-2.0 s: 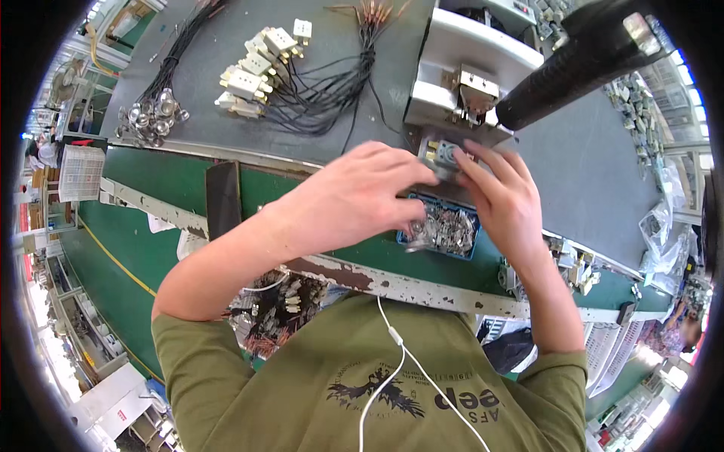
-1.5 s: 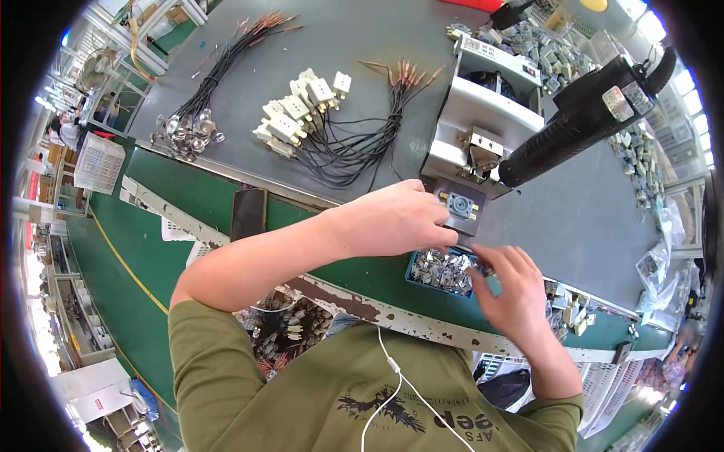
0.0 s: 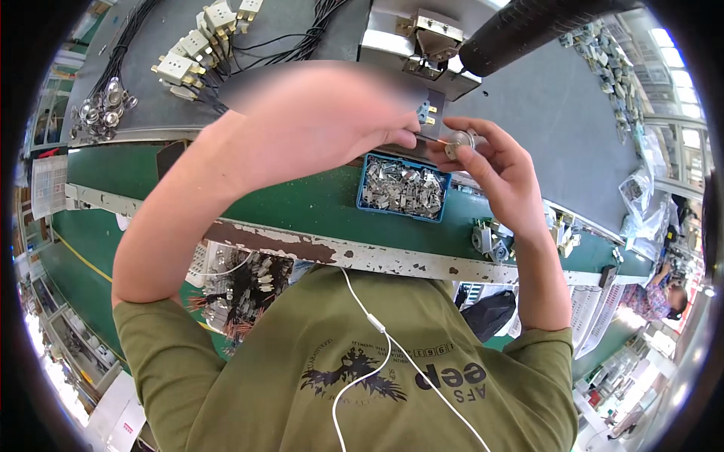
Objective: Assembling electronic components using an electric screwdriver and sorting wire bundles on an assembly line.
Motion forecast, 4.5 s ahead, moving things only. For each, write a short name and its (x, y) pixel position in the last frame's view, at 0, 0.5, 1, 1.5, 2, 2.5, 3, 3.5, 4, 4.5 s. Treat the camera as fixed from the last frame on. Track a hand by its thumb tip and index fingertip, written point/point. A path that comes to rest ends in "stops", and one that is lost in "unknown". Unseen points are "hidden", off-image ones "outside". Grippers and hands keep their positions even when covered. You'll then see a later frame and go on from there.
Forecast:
black electric screwdriver: (532, 28) (532, 28) (532, 28) (532, 28) (532, 28) (532, 28) (594, 55) (586, 11) (575, 2) outside
round metal capsule on black wire: (459, 145) (463, 115) (433, 144) (426, 153) (431, 113) (412, 106) stops
left hand: (393, 139)/(388, 131) (394, 132)/(388, 123) (371, 135)/(374, 128) (394, 156)/(382, 136) (394, 126)/(443, 99) (390, 113)/(410, 96) (388, 108)/(409, 95) (388, 116)/(411, 99) (389, 115)/(412, 101) (390, 113)/(417, 97)
right hand: (457, 152)/(446, 123) (471, 123)/(455, 99) (439, 146)/(425, 132) (433, 163)/(424, 131) (538, 114)/(540, 83) unknown

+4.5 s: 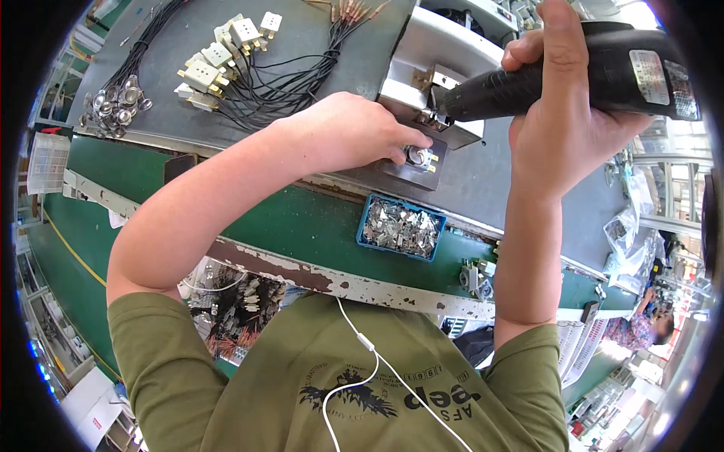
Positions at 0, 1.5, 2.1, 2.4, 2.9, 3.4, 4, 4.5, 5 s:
black electric screwdriver: (577, 77) (558, 125) (549, 154) (572, 171) (590, 105) (540, 30) (559, 72) (561, 113) (533, 95)
left hand: (398, 159)/(423, 145) (395, 157)/(417, 145) (399, 210)/(408, 203) (386, 235)/(386, 232) (400, 235)/(412, 230) (404, 236)/(407, 232) (400, 165)/(400, 160) (396, 164)/(390, 157) (389, 165)/(389, 159)
right hand: (568, 11)/(575, 12) (517, 86)/(538, 55) (554, 101)/(553, 90) (605, 102)/(603, 85) (593, 51)/(601, 49) outside (530, 23)/(571, 21) (521, 55)/(547, 47) (476, 63)/(521, 48)

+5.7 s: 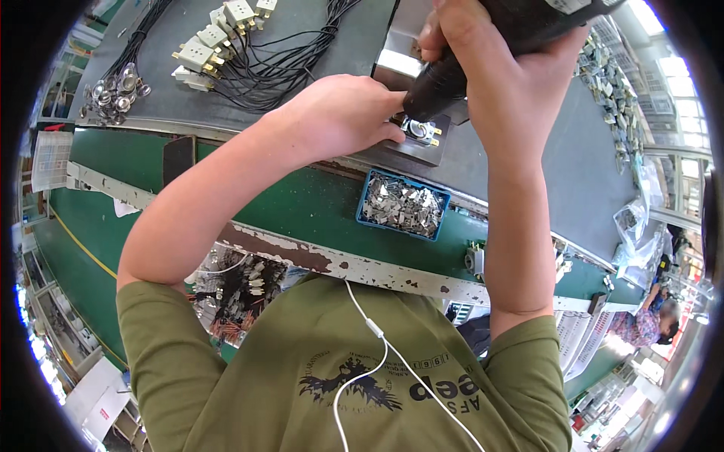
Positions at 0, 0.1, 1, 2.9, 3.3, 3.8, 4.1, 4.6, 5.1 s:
black electric screwdriver: (498, 34) (497, 39) (597, 61) (566, 44) stops
gray thermostat switch body: (420, 131) (420, 131) (435, 137) hidden hidden hidden hidden hidden hidden
gray thermostat switch body: hidden hidden hidden (477, 183) (425, 128) (417, 126) (431, 132) (439, 135) (415, 122)
round metal capsule on black wire: (419, 128) (419, 128) (435, 135) hidden hidden hidden hidden hidden hidden
round metal capsule on black wire: hidden hidden hidden (332, 254) (350, 255) (357, 252) (365, 254) (364, 253) (381, 248)
left hand: (393, 135)/(391, 115) (396, 135)/(392, 116) (411, 150)/(426, 126) (347, 195)/(357, 181) (354, 196)/(371, 183) (364, 197)/(385, 179) (369, 198)/(380, 183) (363, 200)/(383, 180) (373, 193)/(390, 172)
right hand: outside outside (591, 13)/(610, 0) (470, 202)/(482, 160) (430, 144)/(432, 114) (426, 141)/(428, 120) (436, 148)/(438, 128) (442, 158)/(437, 132) (431, 158)/(431, 127)

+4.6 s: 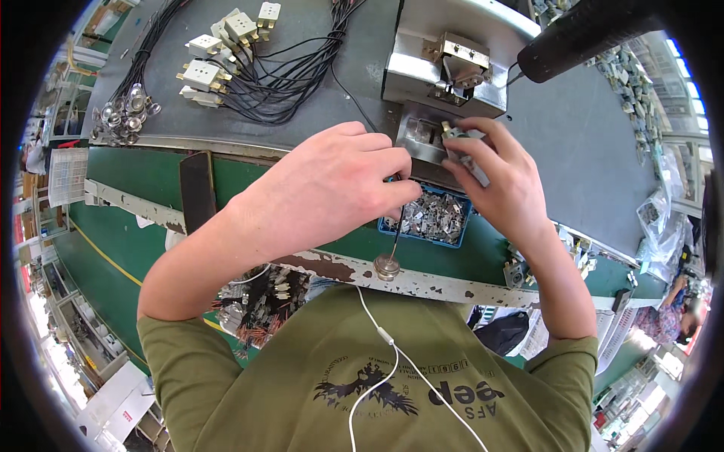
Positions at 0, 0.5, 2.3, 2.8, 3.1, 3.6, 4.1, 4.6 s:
black electric screwdriver: (583, 34) (583, 34) (583, 34) (583, 34) (583, 34) (583, 34) (583, 34) (620, 76)
gray thermostat switch body: (458, 141) (432, 130) (442, 137) stops
round metal capsule on black wire: (387, 267) (402, 262) (484, 152) (464, 164) (475, 173) (427, 210) (432, 131) (440, 133)
left hand: (384, 212)/(403, 191) (394, 205)/(409, 183) (427, 155)/(422, 141) (404, 158)/(413, 150) (432, 176)/(419, 159) (400, 212)/(426, 198) (422, 141)/(433, 124) (423, 144)/(439, 125)
right hand: (462, 164)/(456, 137) (451, 165)/(449, 133) (491, 152)/(467, 125) (470, 165)/(448, 153) (465, 189)/(471, 146) (459, 166)/(464, 125) (580, 143)/(596, 108) unknown

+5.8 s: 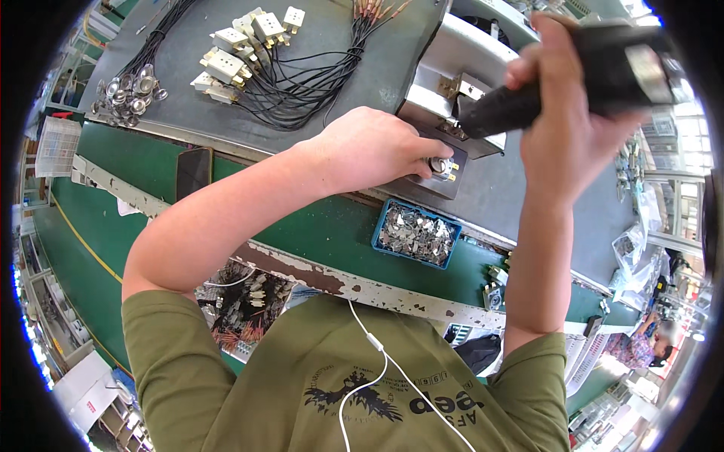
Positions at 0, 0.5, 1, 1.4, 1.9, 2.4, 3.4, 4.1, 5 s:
black electric screwdriver: (571, 81) (587, 93) (578, 153) (572, 153) (558, 144) (567, 178) (612, 129) (577, 61) (600, 104)
left hand: (423, 173)/(438, 155) (424, 177)/(439, 158) (425, 172)/(437, 152) (425, 174)/(438, 153) (424, 174)/(437, 152) (425, 168)/(444, 157) (407, 231)/(408, 226) (411, 234)/(420, 228) (414, 163)/(414, 157)
right hand: (558, 28)/(567, 22) (572, 32)/(590, 26) (592, 98)/(585, 86) (562, 101)/(559, 93) (541, 94)/(548, 82) (584, 134)/(585, 122) (612, 74)/(637, 83) (564, 6)/(585, 9) (568, 45)/(621, 57)

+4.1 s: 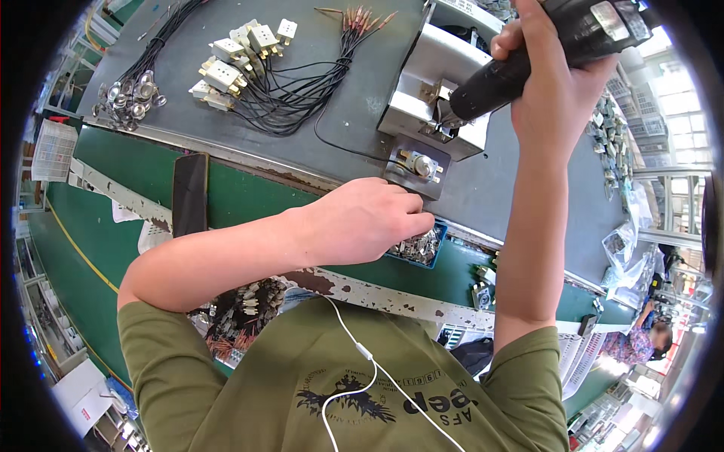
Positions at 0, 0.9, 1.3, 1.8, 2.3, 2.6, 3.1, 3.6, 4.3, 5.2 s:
black electric screwdriver: (543, 56) (566, 94) (567, 129) (541, 112) (496, 116) (474, 114) (594, 138) (630, 84) (630, 84) hidden
gray thermostat switch body: (421, 166) (421, 166) (421, 166) (421, 166) (421, 166) (421, 166) (429, 170) (418, 142) hidden hidden
black wire bundle with white switches: (277, 85) (277, 85) (277, 85) (277, 85) (277, 85) (277, 85) (277, 85) (277, 85) (199, 19) (110, 318)
left hand: (398, 233)/(407, 227) (399, 164)/(398, 159) (402, 171)/(400, 163) (396, 171)/(397, 166) (404, 164)/(403, 145) (399, 169)/(400, 148) (411, 183)/(425, 157) (373, 134)/(387, 107) outside unknown
right hand: (530, 7)/(553, 8) (533, 42)/(588, 49) (512, 67)/(529, 58) (471, 66)/(512, 55) (447, 66)/(485, 47) (441, 63)/(460, 53) (582, 89)/(636, 68) (604, 148)/(672, 176) (534, 179)/(604, 140) (254, 151)/(222, 57)

